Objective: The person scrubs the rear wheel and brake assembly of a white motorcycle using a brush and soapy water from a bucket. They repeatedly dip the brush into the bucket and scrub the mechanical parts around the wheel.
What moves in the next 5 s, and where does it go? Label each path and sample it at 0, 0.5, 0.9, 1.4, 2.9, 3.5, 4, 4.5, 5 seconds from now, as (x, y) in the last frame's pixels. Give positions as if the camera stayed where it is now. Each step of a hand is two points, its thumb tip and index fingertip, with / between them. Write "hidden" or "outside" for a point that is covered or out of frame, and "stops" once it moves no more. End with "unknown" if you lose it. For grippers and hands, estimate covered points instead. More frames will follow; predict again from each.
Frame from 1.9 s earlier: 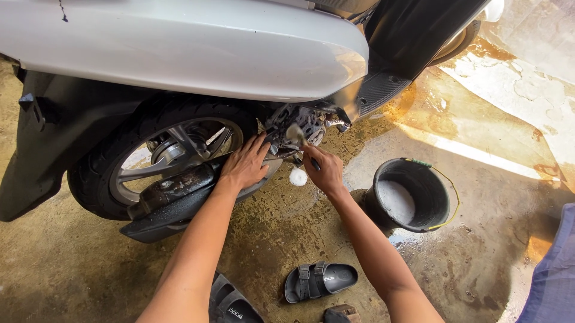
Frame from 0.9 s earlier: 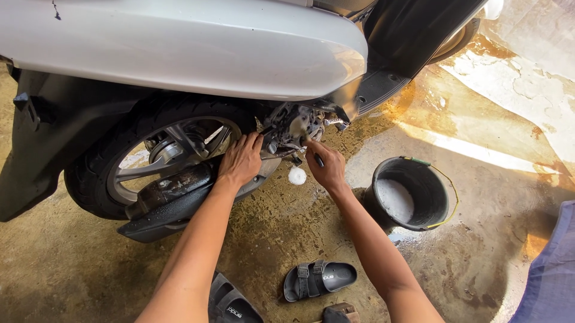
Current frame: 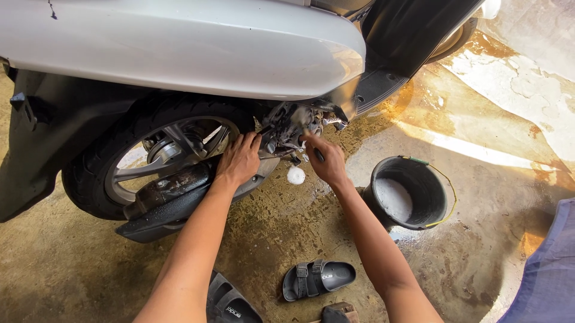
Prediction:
black-handled cleaning brush: (309, 136) (308, 138) (305, 131) (297, 126) (291, 127) (290, 127) (287, 128) (290, 126) (301, 126)
right hand: (309, 146)/(302, 140) (306, 146)/(298, 143) (305, 139)/(300, 135) (299, 134)/(294, 127) (292, 138)/(287, 132) (289, 137)/(283, 130) (289, 137)/(284, 130) (290, 135)/(287, 128) (299, 132)/(294, 124)

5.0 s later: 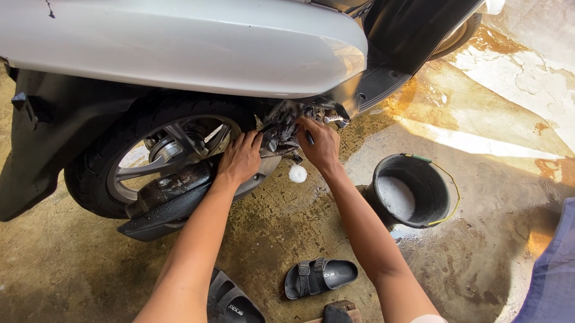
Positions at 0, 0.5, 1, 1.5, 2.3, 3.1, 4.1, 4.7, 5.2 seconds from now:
black-handled cleaning brush: (302, 123) (307, 126) (306, 130) (312, 131) (316, 136) (314, 137) (308, 144) (300, 153) (299, 153)
right hand: (300, 129)/(295, 121) (305, 130)/(301, 122) (304, 137)/(298, 130) (310, 139)/(305, 132) (314, 144)/(308, 138) (311, 147)/(306, 139) (308, 152)/(302, 150) (301, 161)/(297, 160) (300, 159)/(295, 159)

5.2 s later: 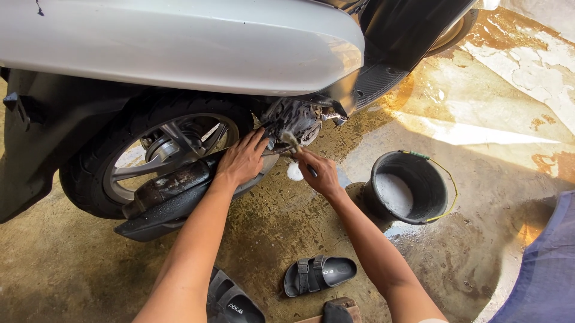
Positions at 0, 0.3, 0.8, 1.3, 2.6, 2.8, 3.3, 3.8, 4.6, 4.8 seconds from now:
black-handled cleaning brush: (299, 153) (299, 148) (300, 145) (305, 138) (308, 131) (305, 133) (296, 124) (292, 122) (282, 120) (278, 118)
left hand: (259, 158)/(266, 139) (260, 158)/(266, 140) (259, 159)/(266, 140) (259, 159)/(266, 140) (258, 159)/(265, 140) (258, 159)/(265, 140) (259, 159)/(267, 140) (259, 159)/(267, 140) (259, 160)/(267, 137) (253, 150)/(258, 129)
right hand: (300, 158)/(295, 158) (298, 155)/(293, 152) (299, 153)/(294, 148) (306, 145)/(301, 139) (308, 138)/(299, 131) (304, 142)/(297, 137) (295, 128)/(291, 121) (292, 132)/(286, 124) (281, 123)/(278, 120) (274, 120)/(274, 116)

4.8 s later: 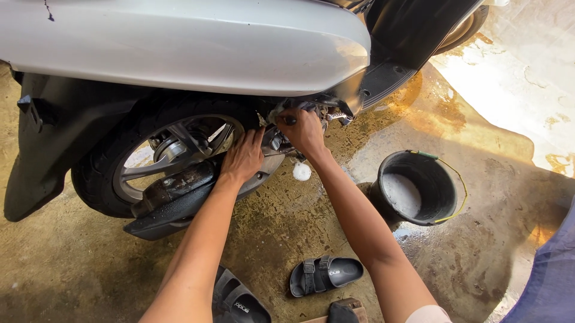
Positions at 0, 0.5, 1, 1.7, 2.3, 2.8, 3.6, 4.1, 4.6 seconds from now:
black-handled cleaning brush: (282, 117) (279, 113) (293, 118) (293, 138) (303, 154) (303, 142) (299, 132) (298, 129) (299, 125)
left hand: (257, 149)/(262, 128) (257, 150)/(260, 141) (257, 151)/(256, 149) stops
right hand: (278, 119)/(278, 114) (273, 118)/(273, 114) (290, 121)/(285, 113) (292, 144)/(287, 141) (302, 158)/(297, 154) (302, 147)/(297, 142) (299, 140)/(291, 136) (298, 137)/(291, 131) (298, 133)/(290, 131)

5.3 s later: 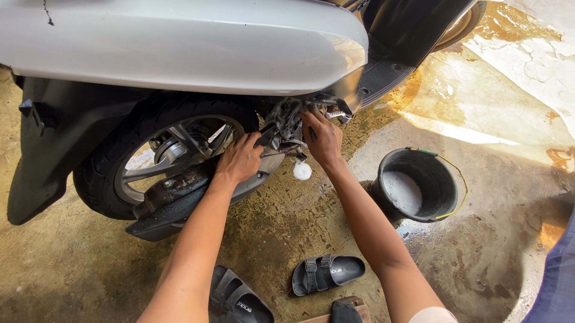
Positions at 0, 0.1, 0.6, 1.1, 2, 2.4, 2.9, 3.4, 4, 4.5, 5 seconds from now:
black-handled cleaning brush: (306, 121) (304, 120) (301, 121) (305, 122) (309, 131) (303, 139) (295, 155) (288, 151) (288, 148) (291, 147) (294, 150)
right hand: (304, 120)/(298, 115) (299, 121)/(295, 116) (295, 124)/(291, 120) (304, 125)/(298, 121) (307, 139)/(302, 135) (301, 148)/(296, 147) (295, 161)/(291, 160) (285, 157)/(285, 155) (284, 155)/(283, 151) (288, 152)/(288, 151) (291, 157)/(288, 155)

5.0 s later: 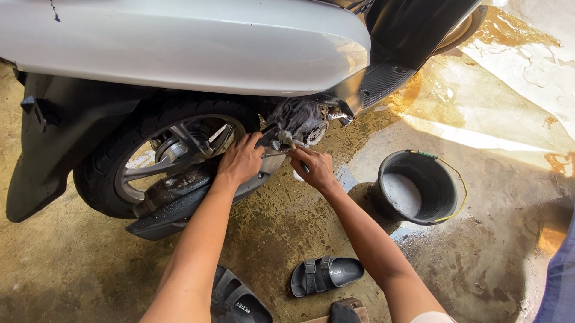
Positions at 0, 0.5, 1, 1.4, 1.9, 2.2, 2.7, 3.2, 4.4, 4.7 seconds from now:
black-handled cleaning brush: (295, 151) (296, 150) (300, 148) (301, 147) (305, 140) (305, 142) (314, 137) (313, 139) (327, 141) (371, 146)
left hand: (255, 154)/(259, 151) (255, 154)/(259, 153) (255, 154)/(259, 152) (255, 154)/(258, 153) (256, 154)/(258, 153) (255, 154)/(263, 146) (256, 156)/(262, 152) (257, 155)/(263, 150) (274, 159)/(284, 146) (293, 166)/(306, 150)
right hand: (292, 157)/(289, 155) (294, 156)/(291, 155) (298, 155)/(292, 152) (300, 156)/(297, 153) (304, 149)/(297, 146) (305, 151)/(299, 147) (313, 145)/(306, 142) (311, 145)/(305, 143) (327, 143)/(322, 136) (369, 148)/(371, 142)

